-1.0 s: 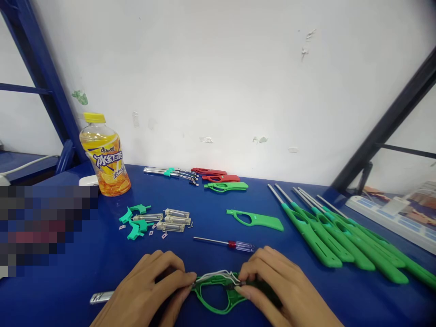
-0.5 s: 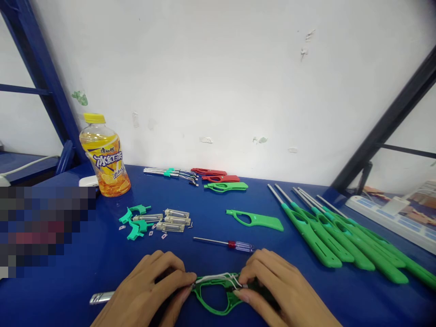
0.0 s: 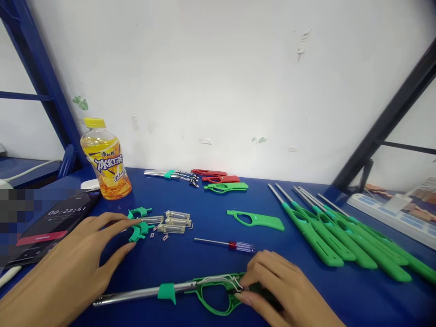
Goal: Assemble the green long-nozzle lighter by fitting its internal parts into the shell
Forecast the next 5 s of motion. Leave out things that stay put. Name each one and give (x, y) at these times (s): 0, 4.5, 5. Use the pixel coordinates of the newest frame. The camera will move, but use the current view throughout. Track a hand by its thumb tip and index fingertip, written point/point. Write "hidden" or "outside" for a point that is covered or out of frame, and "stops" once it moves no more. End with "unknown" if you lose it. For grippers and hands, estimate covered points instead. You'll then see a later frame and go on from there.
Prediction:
green lighter shell with long metal nozzle: (217, 292) (226, 293) (220, 291)
teal plastic trigger: (138, 233) hidden (224, 290)
right hand: (240, 293)/(241, 296) (244, 285)/(242, 290) (248, 271)/(239, 259)

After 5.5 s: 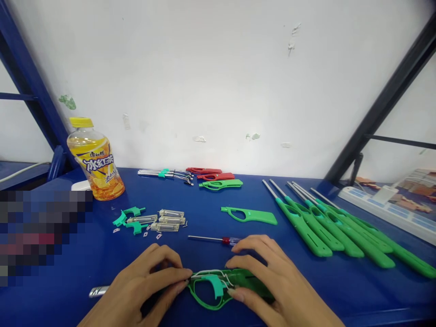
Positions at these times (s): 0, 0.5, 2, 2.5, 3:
green lighter shell with long metal nozzle: (213, 286) (212, 288) (204, 290) stops
clear plastic gas tank: (166, 227) (166, 227) (163, 240) (228, 299) (234, 263)
left hand: (185, 277)/(199, 273) (184, 278)/(195, 288) (169, 237)/(168, 237) unknown
right hand: (231, 290)/(227, 276) (231, 287)/(227, 278) (238, 273)/(228, 263) (224, 310)/(214, 275) (241, 269)/(235, 262)

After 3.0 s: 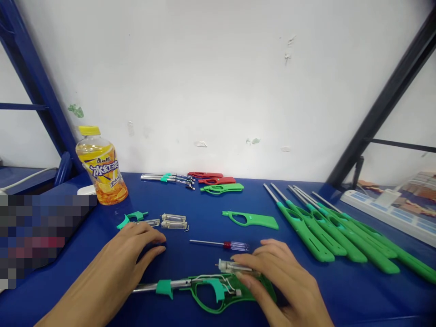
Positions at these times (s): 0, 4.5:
green lighter shell with long metal nozzle: (213, 291) (224, 296)
clear plastic gas tank: (235, 267) (254, 325)
right hand: (242, 273)/(236, 265) (242, 301)/(238, 307)

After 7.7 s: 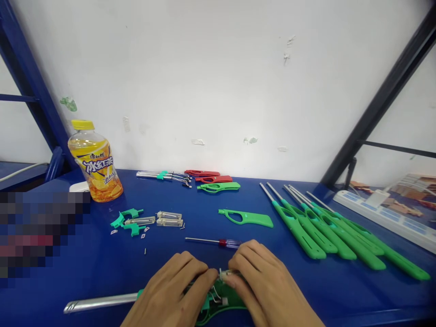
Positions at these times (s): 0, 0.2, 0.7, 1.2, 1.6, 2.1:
left hand: (200, 291)/(219, 279) (198, 283)/(217, 274) (198, 274)/(213, 274) (200, 276)/(214, 272) (201, 276)/(213, 279) (201, 281)/(214, 285)
right hand: (227, 270)/(230, 281) (225, 273)/(229, 278) (229, 277)/(222, 265) (229, 270)/(225, 271) (232, 277)/(227, 280) (227, 286)/(226, 284)

